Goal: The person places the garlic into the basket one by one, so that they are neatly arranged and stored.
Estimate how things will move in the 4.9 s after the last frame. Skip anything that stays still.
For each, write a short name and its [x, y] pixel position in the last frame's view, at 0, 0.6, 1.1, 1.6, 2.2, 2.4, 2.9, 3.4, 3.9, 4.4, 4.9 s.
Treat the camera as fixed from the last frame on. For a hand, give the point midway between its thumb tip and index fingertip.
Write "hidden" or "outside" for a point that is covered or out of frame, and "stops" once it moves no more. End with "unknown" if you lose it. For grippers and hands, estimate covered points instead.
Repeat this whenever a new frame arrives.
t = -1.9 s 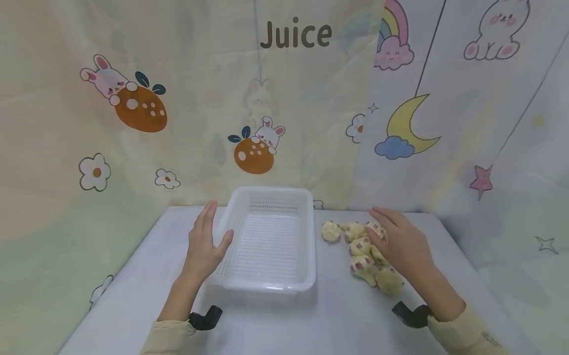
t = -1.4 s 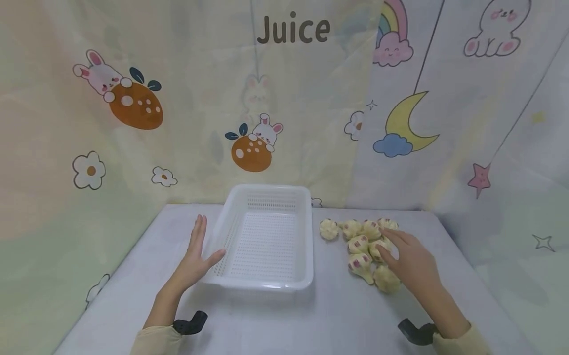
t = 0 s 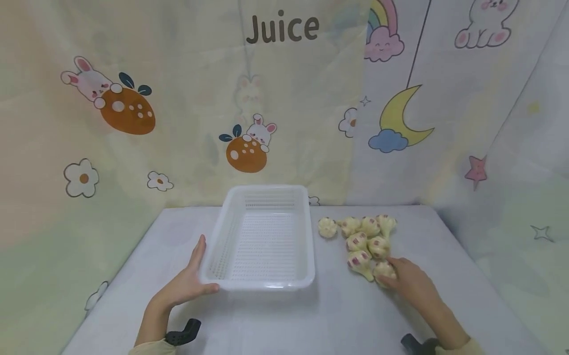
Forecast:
left hand: [212, 263] [212, 260] [211, 251] [213, 248] [211, 237] [215, 235] [219, 238] stops

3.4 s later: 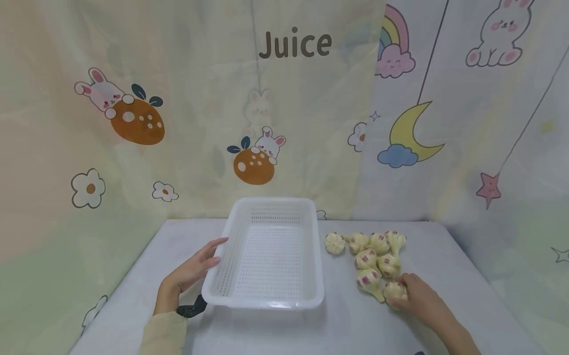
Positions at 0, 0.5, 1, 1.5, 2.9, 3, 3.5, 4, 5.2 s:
garlic bulb with purple marks: [396, 295] [396, 294] [397, 293] [401, 294] [350, 232] [343, 226] [331, 220] [322, 226] [298, 243]
right hand: [396, 296] [397, 298] [401, 298] [402, 296] [353, 234] [346, 228] [334, 222] [324, 231] [302, 244]

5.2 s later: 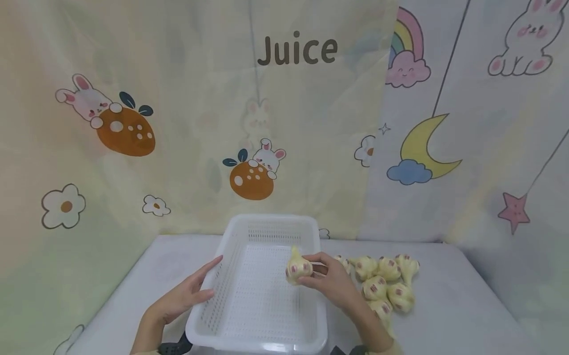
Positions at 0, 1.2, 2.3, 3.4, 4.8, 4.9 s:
garlic bulb with purple marks: [299, 269] [282, 242] [256, 240] [248, 246] stops
right hand: [303, 270] [286, 243] [258, 240] [253, 247] [296, 226] [315, 227]

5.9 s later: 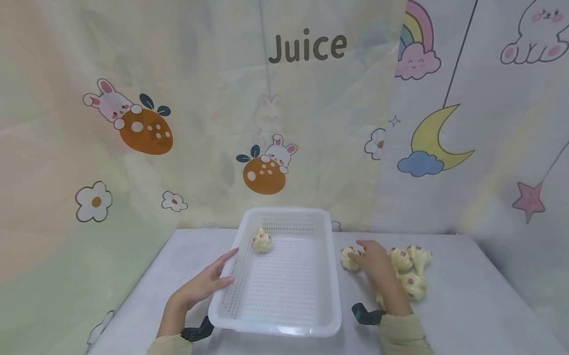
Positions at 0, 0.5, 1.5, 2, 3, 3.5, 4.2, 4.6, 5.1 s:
garlic bulb with purple marks: [350, 258] [350, 258] [349, 259] [348, 259] [347, 259] [347, 258] [346, 259] [346, 256] [349, 247]
right hand: [358, 249] [356, 249] [353, 255] [354, 256] [351, 257] [350, 258] [348, 259] [348, 255] [351, 245]

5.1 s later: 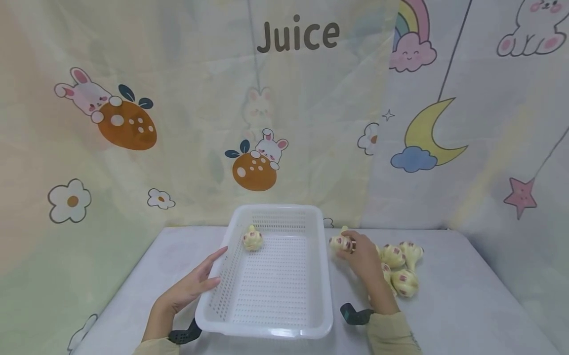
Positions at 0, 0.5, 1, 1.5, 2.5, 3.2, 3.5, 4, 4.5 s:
garlic bulb with purple marks: [341, 245] [342, 233] [339, 229] [334, 230] [317, 239] [311, 241] [309, 240] [287, 216] [274, 228]
right hand: [343, 243] [345, 235] [344, 233] [338, 234] [322, 243] [317, 245] [315, 241] [294, 220] [279, 230]

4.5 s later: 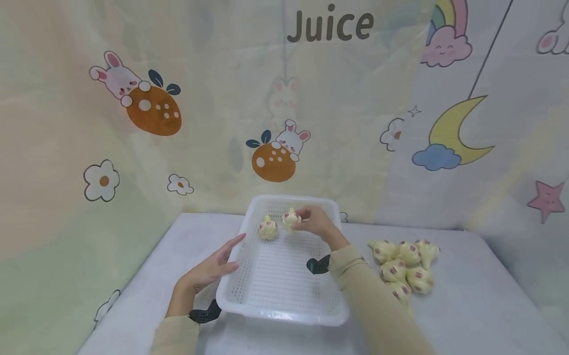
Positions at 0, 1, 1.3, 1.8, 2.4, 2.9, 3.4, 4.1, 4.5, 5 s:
garlic bulb with purple marks: [292, 220] [290, 232] stops
garlic bulb with purple marks: [399, 293] [399, 293] [399, 293] [399, 293] [399, 293] [399, 293] [399, 293] [396, 298] [387, 300] [379, 297]
right hand: [296, 222] [293, 231] [292, 231] [293, 231] [297, 209] [366, 242] [392, 279] [397, 297] [388, 298] [379, 290]

